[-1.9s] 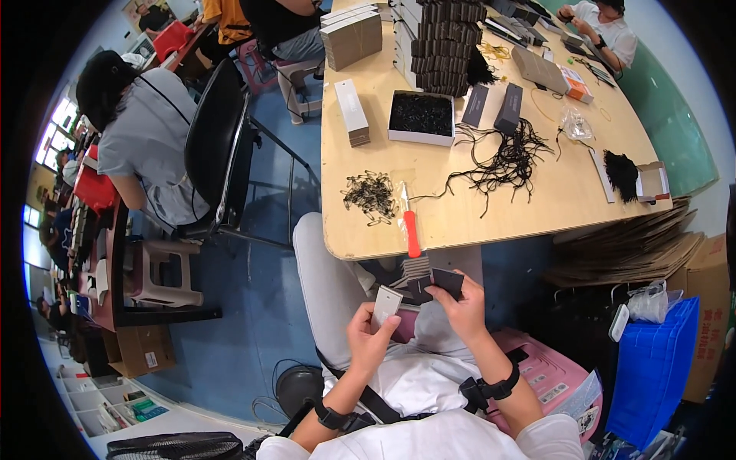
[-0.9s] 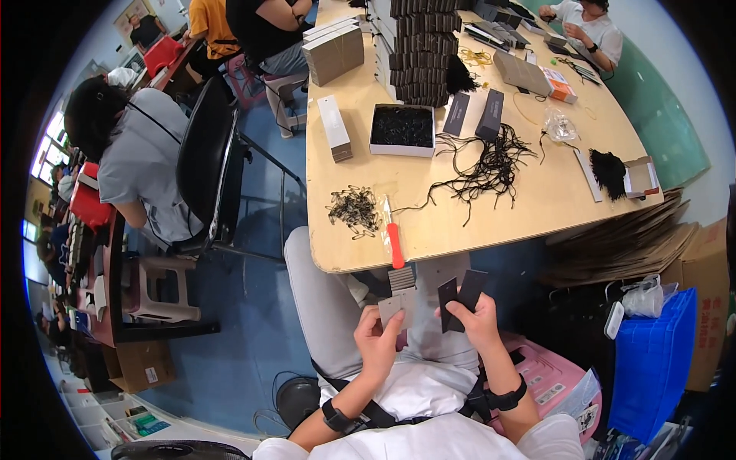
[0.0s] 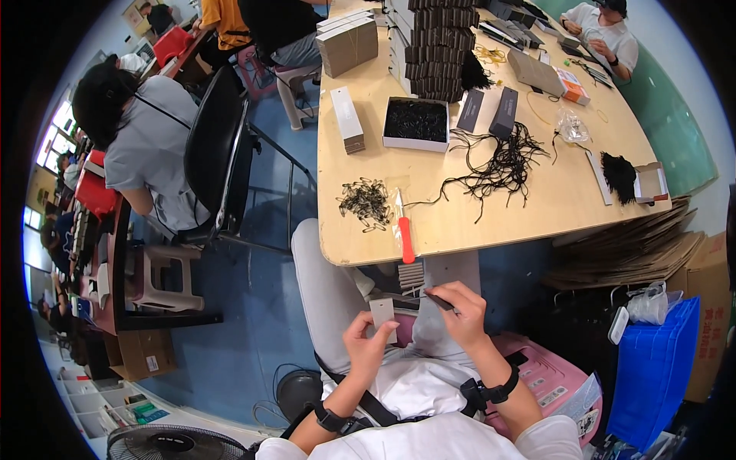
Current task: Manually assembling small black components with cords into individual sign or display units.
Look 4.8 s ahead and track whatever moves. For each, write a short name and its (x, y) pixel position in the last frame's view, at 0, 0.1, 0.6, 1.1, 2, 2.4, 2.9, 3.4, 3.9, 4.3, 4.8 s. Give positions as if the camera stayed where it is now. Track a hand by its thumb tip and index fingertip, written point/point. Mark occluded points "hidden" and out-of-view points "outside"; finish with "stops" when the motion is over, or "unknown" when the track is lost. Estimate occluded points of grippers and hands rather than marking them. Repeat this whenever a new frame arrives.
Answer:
gray paper tags: (383, 316) (390, 319) (405, 314) (408, 306) (409, 304) hidden hidden hidden hidden hidden hidden
black paper tags: (439, 301) (443, 302) (443, 291) (456, 300) (421, 310) (419, 314) hidden hidden hidden hidden hidden
white paper tag: (346, 113) (346, 113) (346, 113) (346, 113) (346, 113) (346, 113) (346, 113) (346, 113) (338, 105) (401, 309) (414, 298)
left hand: (394, 322)/(388, 318) (399, 325)/(391, 321) (412, 323)/(404, 316) (413, 307)/(410, 305) (407, 307)/(405, 303) (405, 303)/(401, 297) (337, 256)/(336, 248) (362, 135)/(327, 139) (339, 128)/(314, 143) (383, 332)/(381, 324) (403, 305)/(393, 303)
right hand: (442, 302)/(430, 289) (441, 301)/(431, 288) (430, 290)/(430, 283) (449, 287)/(449, 285) (425, 309)/(428, 302) (424, 306)/(430, 297) (427, 297)/(439, 290) (425, 306)/(437, 297) (442, 291)/(445, 285) (417, 306)/(414, 287) (420, 301)/(432, 296)

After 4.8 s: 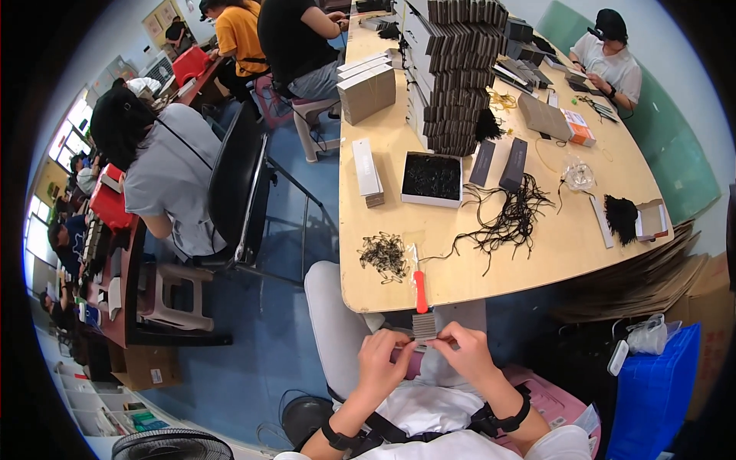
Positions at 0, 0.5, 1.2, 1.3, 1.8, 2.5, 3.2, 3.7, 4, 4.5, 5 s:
black cord: (447, 254) (444, 255) (415, 289) (412, 288) (407, 286) (427, 248) (448, 303) (444, 345) (441, 330) (445, 353) (448, 313)
left hand: (414, 346)/(405, 344) (400, 332)/(389, 330) (401, 293)/(395, 291) (401, 294)/(395, 292) (401, 294)/(396, 295) (349, 270)/(349, 275) (436, 306)/(442, 305) (443, 350)/(451, 348) (436, 333)/(437, 328) (451, 350)/(450, 354) (438, 312)/(436, 314)
right hand: (430, 343)/(441, 338) (443, 261)/(448, 254) (419, 296)/(418, 284) (420, 293)/(420, 282) (414, 293)/(415, 286) (514, 230)/(507, 224) (453, 318)/(458, 312) (445, 331)/(444, 328) (449, 338)/(453, 329) (453, 349)/(454, 339) (456, 314)/(460, 313)

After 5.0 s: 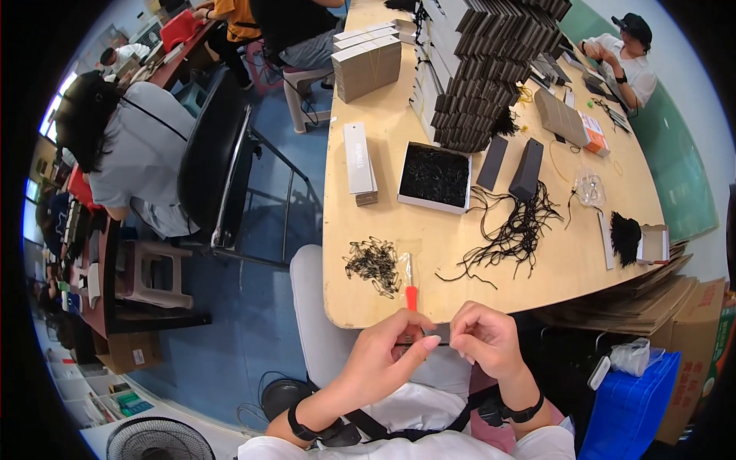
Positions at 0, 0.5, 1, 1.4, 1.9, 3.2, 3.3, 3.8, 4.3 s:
black cord: (444, 344) (423, 345) (415, 359) (406, 356) (409, 352) (425, 331) (423, 329) (424, 325) (421, 334)
left hand: (432, 338)/(428, 337) (423, 349)/(423, 337) (412, 363)/(416, 357) (406, 361)/(405, 358) (404, 358)/(410, 354) (414, 329)/(420, 329) (414, 329)/(421, 330) (418, 325)/(419, 327) (414, 341)/(414, 336)
right hand: (451, 342)/(455, 340) (432, 342)/(439, 337) (424, 355)/(429, 350) (422, 351)/(427, 345) (416, 355)/(423, 343) (436, 330)/(436, 325) (435, 331)/(434, 324) (437, 329)/(434, 315) (440, 337)/(437, 326)

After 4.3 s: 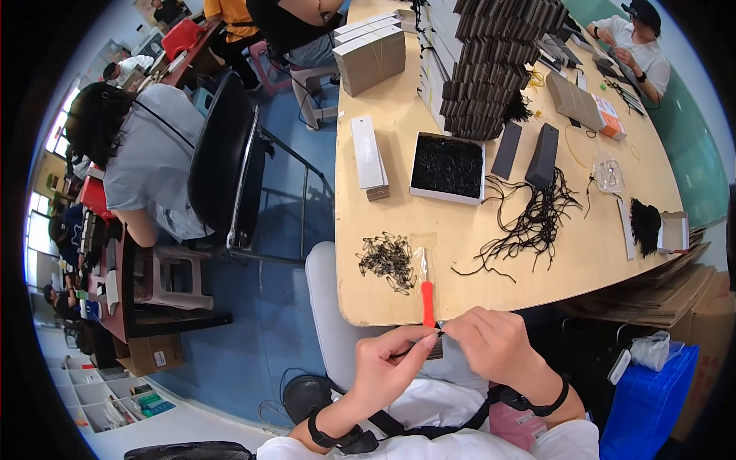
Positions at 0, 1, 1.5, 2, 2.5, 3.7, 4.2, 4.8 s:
white paper tag: hidden hidden hidden hidden hidden (435, 362) (460, 394) (456, 405)
black cord: (437, 331) (447, 378) (466, 348) (445, 348) (452, 353) (444, 359) (440, 387) (443, 409)
left hand: (431, 339)/(431, 333) (411, 377)/(417, 372) (424, 360)/(420, 355) (414, 358)/(421, 354) (415, 364)/(416, 363) (418, 360)/(417, 357) (428, 392)/(429, 389) (430, 405)/(447, 400)
right hand: (457, 335)/(453, 324) (475, 379)/(473, 376) (508, 342)/(507, 340) (461, 346)/(459, 348) (453, 352)/(450, 351) (452, 363)/(450, 360) (443, 388)/(448, 385) (430, 411)/(423, 386)

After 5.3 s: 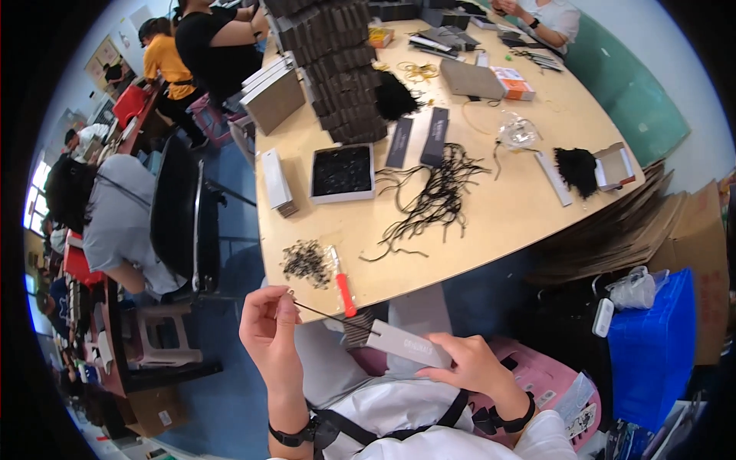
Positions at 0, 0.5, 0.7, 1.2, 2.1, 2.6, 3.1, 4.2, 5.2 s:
white paper tag: (408, 345) (537, 188) (553, 182) stops
black cord: (325, 315) (504, 160) (513, 158) stops
black cord: (397, 252) (397, 252) (397, 252) (367, 261) (325, 270) (322, 274) (347, 298) (379, 338) (392, 354)
left hand: (294, 298)/(292, 291) (375, 260)/(372, 233) (297, 284)/(295, 271) (316, 296)/(314, 290) (321, 289)/(315, 287) (330, 293)/(321, 291) (351, 303)/(350, 299) (375, 331)/(383, 325) (399, 349)/(400, 351)
right hand: (420, 376)/(427, 341) (537, 207)/(554, 199) (549, 202)/(570, 184) (384, 267)/(385, 258) (343, 281)/(339, 268) (344, 284)/(340, 271) (363, 303)/(363, 298) (404, 338)/(402, 326) (402, 351)/(401, 342)

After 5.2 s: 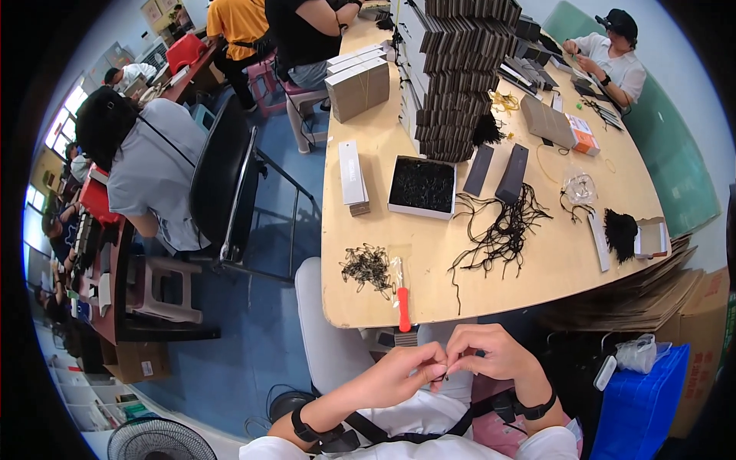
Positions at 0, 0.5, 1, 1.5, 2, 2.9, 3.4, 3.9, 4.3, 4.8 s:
black cord: (445, 375) (443, 349) (426, 357) (417, 360) (416, 364) (424, 343) (428, 343) (426, 340) (425, 355) (427, 376)
left hand: (446, 370)/(443, 371) (426, 357)/(427, 352) (433, 366)/(433, 359) (412, 364)/(414, 361) (421, 371)/(421, 363) (426, 343)/(423, 336) (430, 344)/(434, 342) (425, 340)/(427, 337) (424, 357)/(424, 353) (418, 377)/(422, 375)
right hand: (448, 372)/(450, 363) (454, 347)/(457, 343) (441, 356)/(442, 354) (428, 355)/(433, 350) (428, 362)/(430, 353) (445, 342)/(449, 338) (447, 347)/(444, 335) (447, 346)/(439, 332) (447, 355)/(445, 346) (429, 381)/(424, 368)

